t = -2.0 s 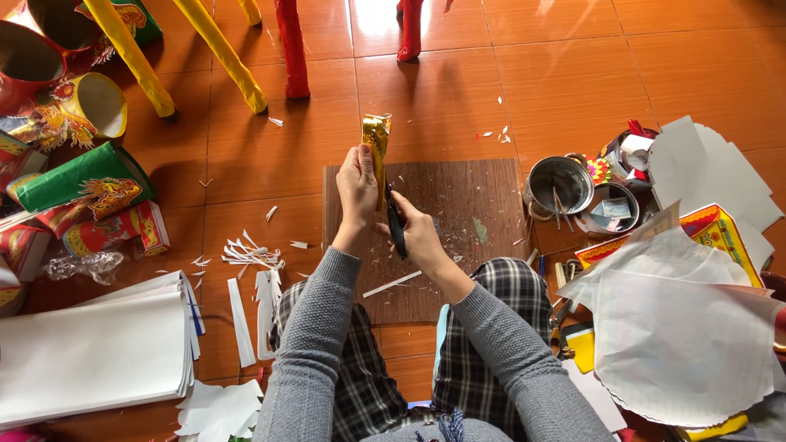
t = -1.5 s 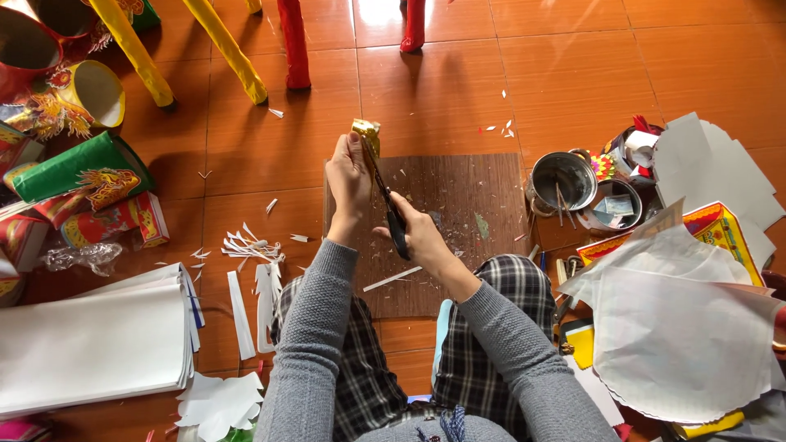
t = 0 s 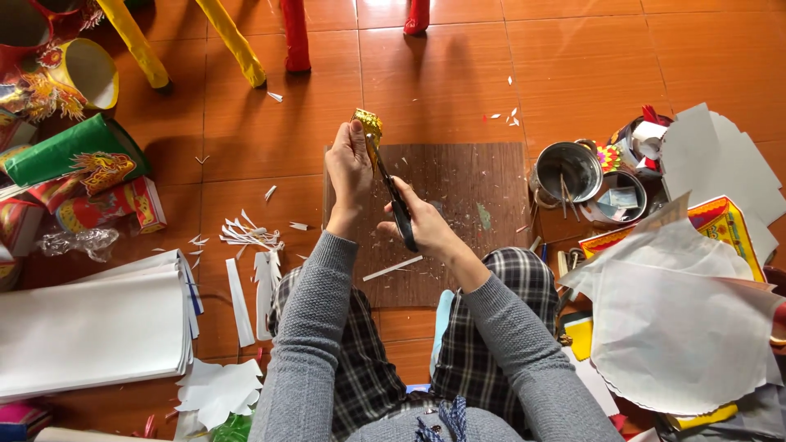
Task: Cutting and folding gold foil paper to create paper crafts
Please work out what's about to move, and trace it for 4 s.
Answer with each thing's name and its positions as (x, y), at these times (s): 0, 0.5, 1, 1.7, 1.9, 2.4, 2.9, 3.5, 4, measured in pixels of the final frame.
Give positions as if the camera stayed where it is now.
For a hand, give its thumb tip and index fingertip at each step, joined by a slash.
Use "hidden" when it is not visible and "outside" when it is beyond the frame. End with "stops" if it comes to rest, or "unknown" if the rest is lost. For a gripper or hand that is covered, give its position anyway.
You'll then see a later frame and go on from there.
gold foil strip: (368, 129) (373, 124) (375, 128) (365, 138) (362, 139) (337, 139) (359, 138) (320, 131) (285, 213)
black-handled scissors: (397, 204) (395, 204) (399, 200) (397, 210) (399, 207) (492, 213) (527, 271) (536, 258) hidden
left hand: (355, 121)/(364, 146) (357, 117)/(373, 145) (365, 116)/(376, 144) (344, 121)/(362, 132) (326, 112)/(352, 126) (320, 117)/(315, 120) (327, 125)/(322, 124) (302, 126)/(294, 114) (308, 255)/(302, 250)
right hand: (380, 228)/(390, 178) (376, 223)/(385, 182) (380, 223)/(389, 179) (379, 228)/(388, 181) (385, 224)/(392, 178) (482, 226)/(488, 187) (508, 275)/(526, 269) (506, 265)/(515, 263) (397, 286)/(383, 259)

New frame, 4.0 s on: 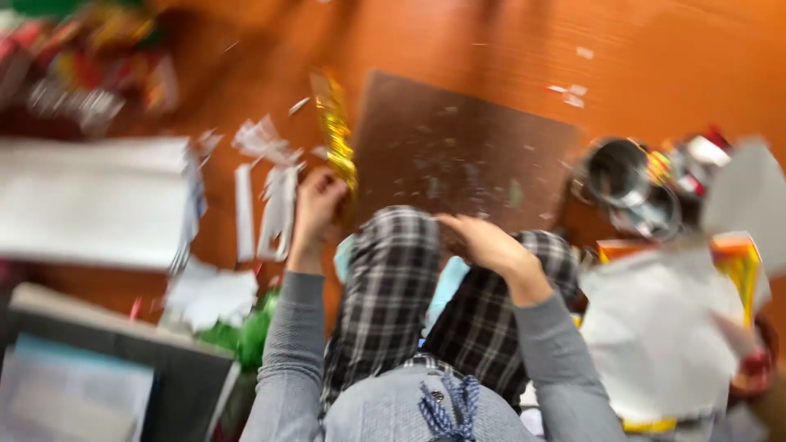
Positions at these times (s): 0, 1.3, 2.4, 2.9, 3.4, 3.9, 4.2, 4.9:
gold foil strip: (334, 129) (197, 160) (222, 211) (222, 211) hidden hidden hidden hidden
large white tissue paper sheets: (655, 331) (655, 331) (655, 331) (655, 331) (655, 331) (655, 331) (669, 348) (693, 363)
stack of red and yellow printed papers: (725, 258) (725, 258) (725, 258) (725, 258) (725, 258) (725, 258) (725, 258) (633, 277)
left hand: (347, 182)/(341, 175) (198, 158)/(192, 133) (271, 221)/(267, 214) (336, 226)/(336, 216) (383, 192)/(391, 185) (482, 218)/(483, 211) (461, 202)/(460, 195) (454, 207)/(452, 195)
right hand: (446, 241)/(437, 211) (444, 227)/(441, 201) (459, 222)/(459, 197) (445, 228)/(446, 206) (570, 238)/(555, 215) (573, 281)/(572, 277) (570, 265)/(581, 266) (602, 293)/(643, 300)

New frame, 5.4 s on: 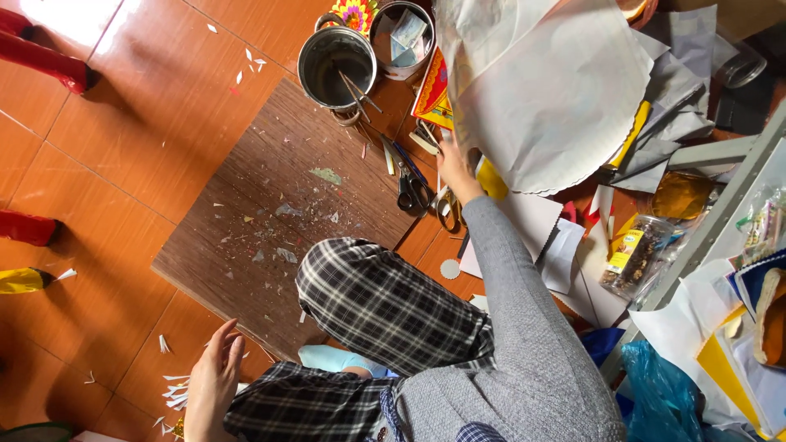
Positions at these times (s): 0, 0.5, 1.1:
right hand: (437, 156)/(439, 151) (479, 186)/(477, 156) (580, 130)/(582, 113)

